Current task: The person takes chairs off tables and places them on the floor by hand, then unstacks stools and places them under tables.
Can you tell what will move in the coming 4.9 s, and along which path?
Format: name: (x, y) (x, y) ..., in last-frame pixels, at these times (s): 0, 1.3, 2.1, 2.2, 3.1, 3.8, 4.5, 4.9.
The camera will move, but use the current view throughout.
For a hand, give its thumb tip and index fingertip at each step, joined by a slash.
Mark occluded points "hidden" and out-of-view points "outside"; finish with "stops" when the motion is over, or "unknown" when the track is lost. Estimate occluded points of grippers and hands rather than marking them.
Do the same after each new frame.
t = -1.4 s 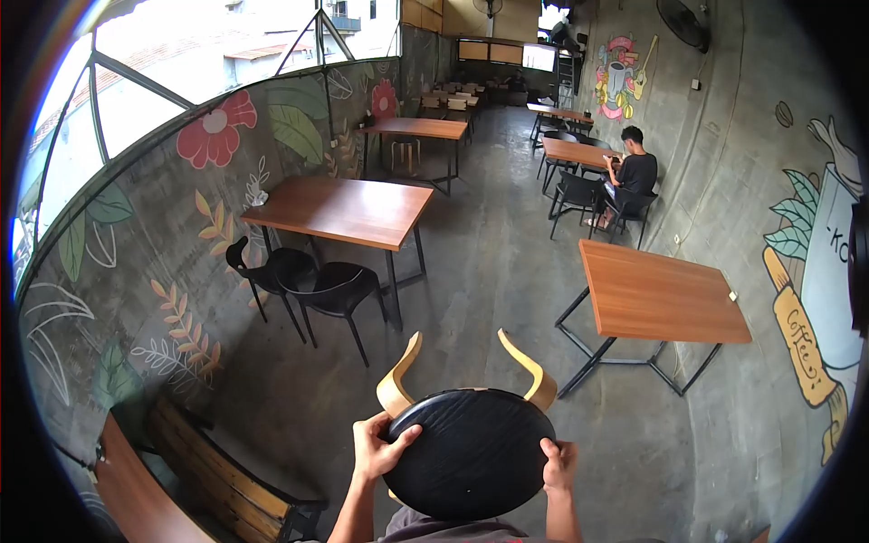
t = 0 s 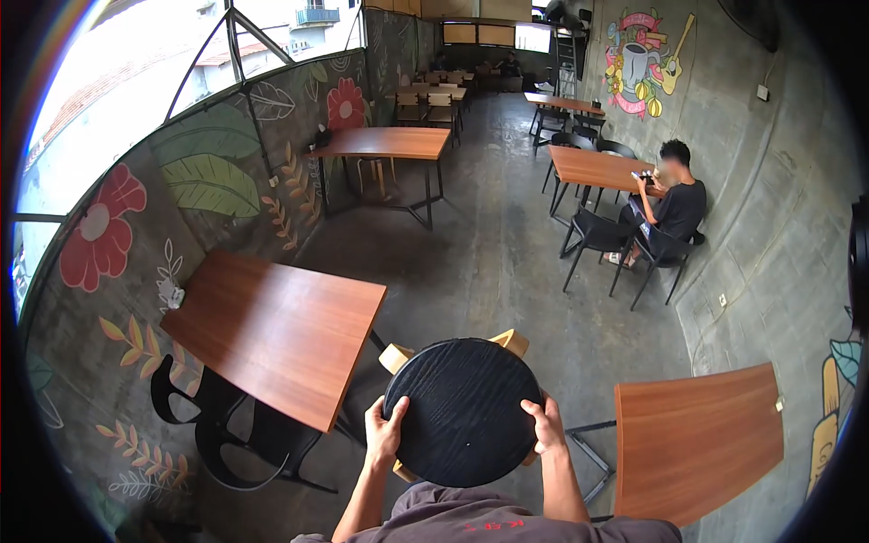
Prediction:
round black stool with wooden legs: (462, 411) (467, 140) (481, 113) (480, 111) (482, 92) (461, 87) (433, 96) (425, 110)
left hand: (407, 397)/(408, 401) (443, 142)/(442, 148) (468, 110)/(467, 115) (469, 108)/(468, 113) (472, 91)/(471, 95) (452, 89)/(452, 92) (431, 101)/(432, 105) (430, 114)/(432, 122)
right hand: (527, 401)/(528, 385) (493, 143)/(491, 148) (503, 118)/(504, 123) (501, 115)/(502, 120) (497, 94)/(499, 98) (472, 86)/(471, 89) (431, 93)/(431, 96) (416, 110)/(418, 111)

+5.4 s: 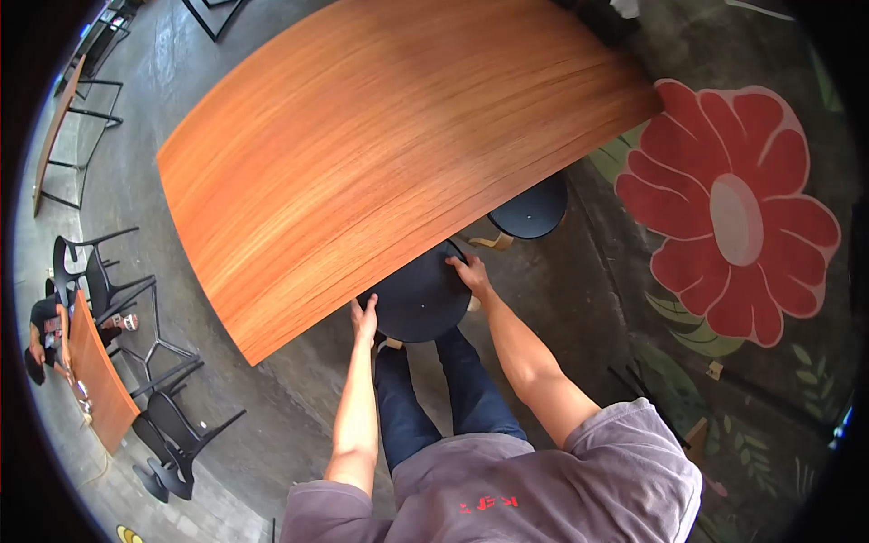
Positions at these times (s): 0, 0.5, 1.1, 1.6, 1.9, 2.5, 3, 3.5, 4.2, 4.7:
left hand: (375, 295)/(355, 294) (357, 274)/(359, 269) (376, 353)/(368, 341) (316, 460)/(317, 454) (280, 447)/(285, 440) (153, 374)/(158, 372) (118, 275)/(122, 278) (79, 130)/(83, 130) (99, 99)/(101, 101) unknown
right hand: (452, 259)/(459, 258) (439, 230)/(444, 221) (455, 279)/(460, 278) (330, 389)/(343, 390) (238, 361)/(249, 355) (186, 269)/(201, 282) (117, 173)/(124, 178) (141, 124)/(139, 131) (134, 3)/(133, 7) (144, 6)/(144, 8)

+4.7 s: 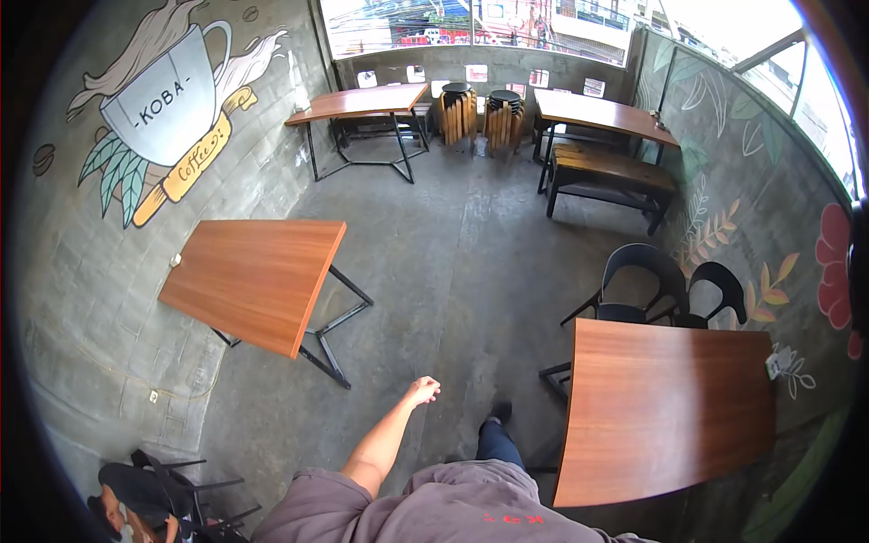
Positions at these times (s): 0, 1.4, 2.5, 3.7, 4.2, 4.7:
round black stool with wooden legs: (456, 92) (456, 92) (456, 92) (456, 92) (457, 92) (459, 61)
left hand: (437, 385)/(438, 387) (459, 150)/(461, 153) (469, 102)/(469, 105) (445, 79)/(440, 79) (444, 78)/(439, 83) (446, 45)/(443, 50)
right hand: (526, 486)/(523, 493) (522, 214)/(524, 222) (520, 115)/(519, 117) (467, 81)/(470, 84) (465, 80)/(468, 84) (470, 50)/(472, 53)

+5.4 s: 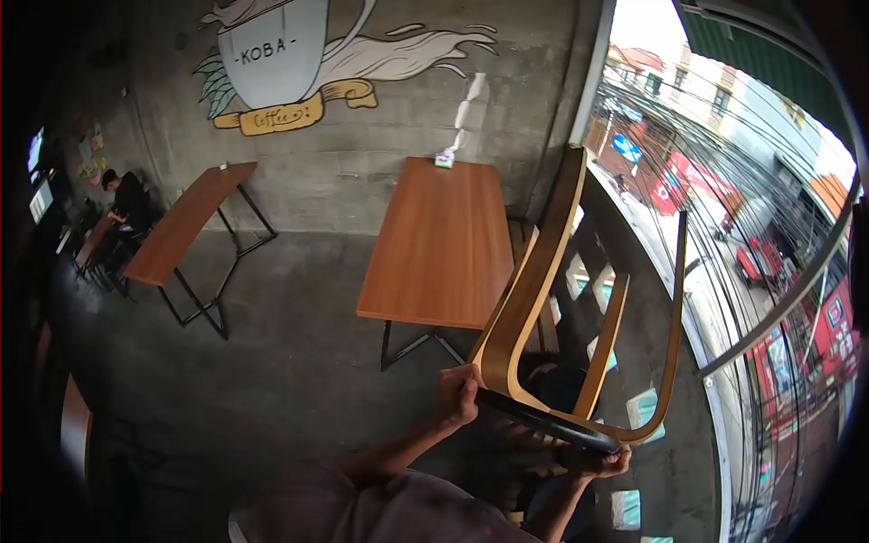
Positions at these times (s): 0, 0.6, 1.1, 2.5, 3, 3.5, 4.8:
round black stool with wooden legs: (557, 400) (239, 357) (167, 393) (73, 305) (65, 299) (57, 297) (47, 326)
left hand: (476, 384)/(476, 385) (160, 391)/(174, 401) (123, 424)/(139, 437) (47, 306)/(53, 318) (44, 297)/(48, 308) (40, 299)/(43, 307) unknown
right hand: (614, 461)/(618, 440) (314, 338)/(309, 327) (169, 335)/(177, 346) (86, 268)/(81, 273) (74, 269)/(70, 275) (64, 268)/(62, 274) (45, 303)/(46, 308)

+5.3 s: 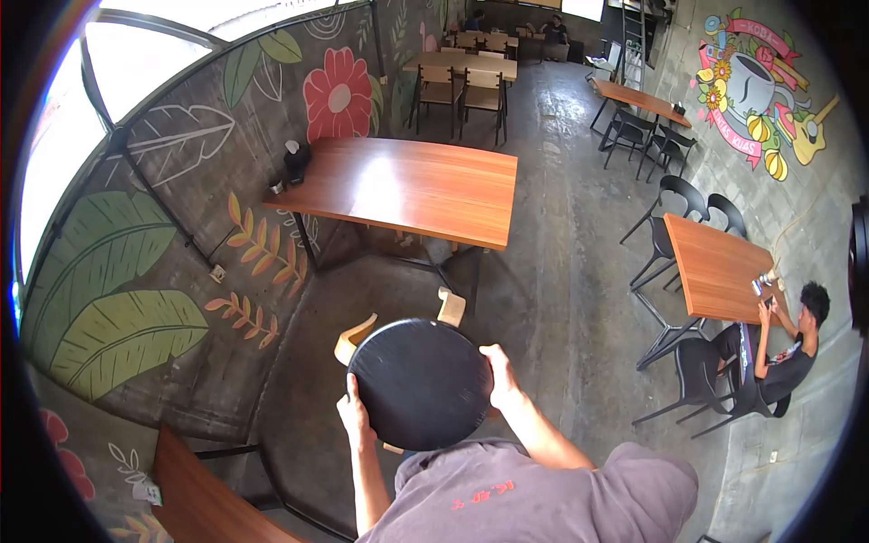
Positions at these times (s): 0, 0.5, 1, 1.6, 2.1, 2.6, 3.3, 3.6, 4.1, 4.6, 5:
round black stool with wooden legs: (418, 384) (332, 306) (309, 248) (307, 244) (310, 254) (318, 263) stops
left hand: (350, 377)/(368, 393) (279, 296)/(296, 311) (274, 229)/(276, 251) (284, 224)/(285, 240) (295, 232)/(294, 247) (306, 239)/(304, 247) unknown
right hand: (487, 348)/(476, 356) (375, 270)/(370, 277) (338, 231)/(337, 236) (326, 233)/(326, 238) (327, 248)/(329, 255) (336, 256)/(342, 262) (339, 261)/(344, 262) (340, 265)/(345, 268) (342, 259)/(347, 260) (343, 252)/(348, 252) (341, 254)/(348, 253)

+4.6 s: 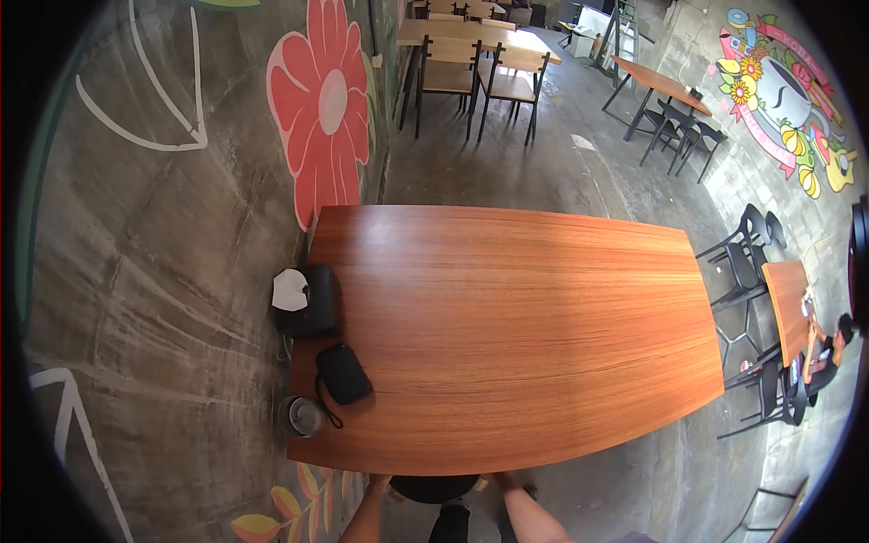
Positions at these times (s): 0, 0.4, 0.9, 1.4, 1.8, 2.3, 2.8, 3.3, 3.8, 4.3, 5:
round black stool with wooden legs: (434, 487) (438, 488) (436, 483) (438, 470) (438, 470) (438, 470) hidden hidden hidden hidden hidden
right hand: (482, 452)/(482, 442) (479, 455)/(481, 442) (467, 453)/(470, 437) (523, 511)/(522, 508) outside outside outside outside unknown

